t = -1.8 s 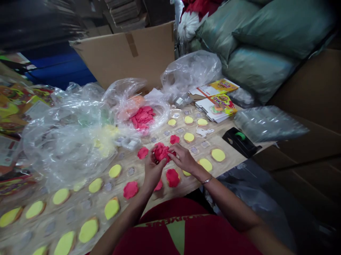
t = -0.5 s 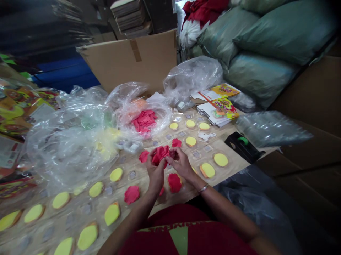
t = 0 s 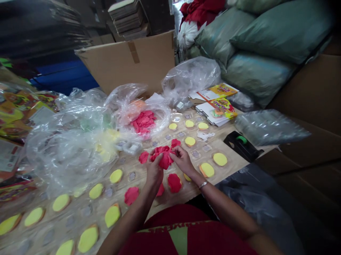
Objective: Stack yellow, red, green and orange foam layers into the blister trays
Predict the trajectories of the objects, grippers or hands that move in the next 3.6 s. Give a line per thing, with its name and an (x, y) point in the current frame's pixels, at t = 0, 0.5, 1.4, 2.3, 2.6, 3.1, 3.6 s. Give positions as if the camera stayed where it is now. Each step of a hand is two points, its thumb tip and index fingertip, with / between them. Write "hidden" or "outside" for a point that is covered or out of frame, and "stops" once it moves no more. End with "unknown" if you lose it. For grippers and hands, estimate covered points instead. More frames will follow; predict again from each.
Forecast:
bunch of red foam pieces: (163, 156) (165, 153) (168, 152) (161, 155) (165, 157) (175, 160) (174, 160)
red foam flower piece: hidden hidden hidden (197, 170) (187, 172) stops
left hand: (164, 153)/(157, 149) (166, 153)/(160, 147) (166, 152)/(159, 147) (158, 155)/(156, 151) (162, 156)/(159, 153) (172, 156)/(170, 153) (176, 157)/(173, 157)
right hand: (170, 154)/(173, 156) (172, 152)/(174, 154) (175, 154)/(175, 152) (191, 168)/(191, 164) (188, 173)/(183, 167) (180, 164)/(179, 158) (178, 173)/(179, 172)

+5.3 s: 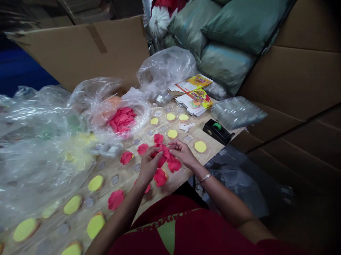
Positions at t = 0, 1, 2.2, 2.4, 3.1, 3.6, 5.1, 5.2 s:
bunch of red foam pieces: (163, 155) (164, 154) (161, 156) (159, 154) (154, 156) (156, 155) (152, 149) (153, 150)
red foam flower piece: hidden hidden (172, 143) (170, 135) (173, 131) stops
right hand: (168, 152)/(169, 146) (167, 148)/(167, 145) (170, 138)/(170, 139) (168, 130)/(169, 132) (175, 129)/(170, 125) (175, 131)/(172, 132) (158, 151)/(159, 151) (158, 151)/(159, 152)

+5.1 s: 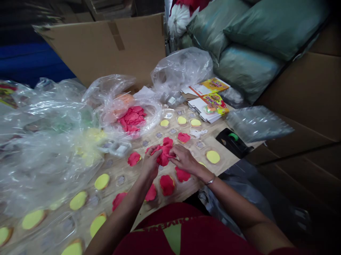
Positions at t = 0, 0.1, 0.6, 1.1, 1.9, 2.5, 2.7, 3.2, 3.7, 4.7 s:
bunch of red foam pieces: (163, 155) (165, 156) (174, 160) (171, 158) (169, 156) (170, 151) (169, 151) (170, 151) (169, 153) (172, 160)
left hand: (164, 150)/(159, 146) (165, 150)/(160, 146) (171, 154)/(168, 150) (167, 154)/(164, 151) (171, 155)/(164, 151) (169, 152)/(160, 143) (169, 153)/(161, 144) (173, 154)/(166, 147) (170, 155)/(164, 149) (175, 155)/(174, 153)
right hand: (169, 157)/(171, 158) (170, 158)/(171, 159) (174, 163)/(172, 151) (176, 160)/(177, 158) (172, 161)/(178, 158) (178, 152)/(179, 152) (176, 153)/(178, 153) (175, 152)/(177, 150) (175, 150)/(175, 151) (178, 152)/(179, 150)

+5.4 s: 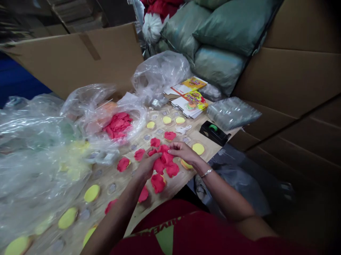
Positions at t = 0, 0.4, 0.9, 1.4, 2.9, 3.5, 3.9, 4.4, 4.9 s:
bunch of red foam pieces: (161, 159) (180, 167) (172, 161) (176, 152) (176, 165) (184, 161) (185, 156) (170, 155) (168, 152)
large clear plastic bag: (36, 181) (36, 181) (36, 181) (36, 181) (36, 181) (36, 181) (36, 181) (36, 181) outside
left hand: (164, 152)/(159, 151) (185, 156)/(182, 153) (178, 153)/(175, 152) (180, 156)/(176, 150) (184, 154)/(182, 154) (191, 157)/(197, 153) (191, 153)/(196, 149) (137, 155)/(134, 149) (9, 175)/(12, 172)
right hand: (167, 151)/(168, 149) (188, 154)/(190, 154) (191, 158)/(189, 159) (183, 156)/(184, 156) (201, 142)/(200, 140) (202, 143)/(197, 140) (202, 146)/(198, 145) (168, 156)/(168, 151) (166, 151)/(168, 146)

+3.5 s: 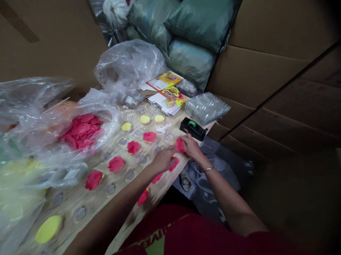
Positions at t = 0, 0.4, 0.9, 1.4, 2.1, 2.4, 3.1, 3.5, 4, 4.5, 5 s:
bunch of red foam pieces: (166, 164) (167, 158) (151, 162) (148, 158) (120, 163) (125, 158) (127, 154) stops
large clear plastic bag: (16, 205) (16, 205) (16, 205) outside outside stops
left hand: (173, 160)/(179, 154) (174, 155)/(178, 150) (109, 170)/(104, 163) outside (112, 163)/(121, 160) (120, 157)/(125, 156) (125, 154)/(127, 153) (124, 155)/(125, 155) (129, 154)/(125, 154) (128, 156)/(124, 154) (129, 156)/(123, 152)
right hand: (183, 143)/(178, 140) (183, 146)/(180, 145) (148, 164)/(149, 157) (145, 158)/(148, 152) (119, 166)/(117, 160) (131, 159)/(132, 160) (131, 153)/(136, 154) (129, 153)/(137, 152) (132, 158)/(136, 151) (132, 154)/(133, 149) (136, 149)/(136, 147)

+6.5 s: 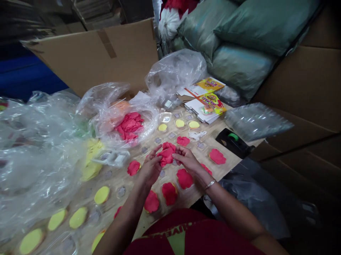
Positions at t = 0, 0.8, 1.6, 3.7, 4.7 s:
bunch of red foam pieces: (167, 154) (170, 152) (169, 155) (170, 121) (163, 126)
left hand: (164, 157)/(162, 145) (168, 154)/(164, 155) (169, 155)/(159, 157) (177, 118)/(174, 117) (162, 129)/(164, 126)
right hand: (171, 155)/(175, 154) (174, 151)/(175, 152) (172, 153)/(173, 152) (181, 120)/(181, 118) (166, 125)/(167, 126)

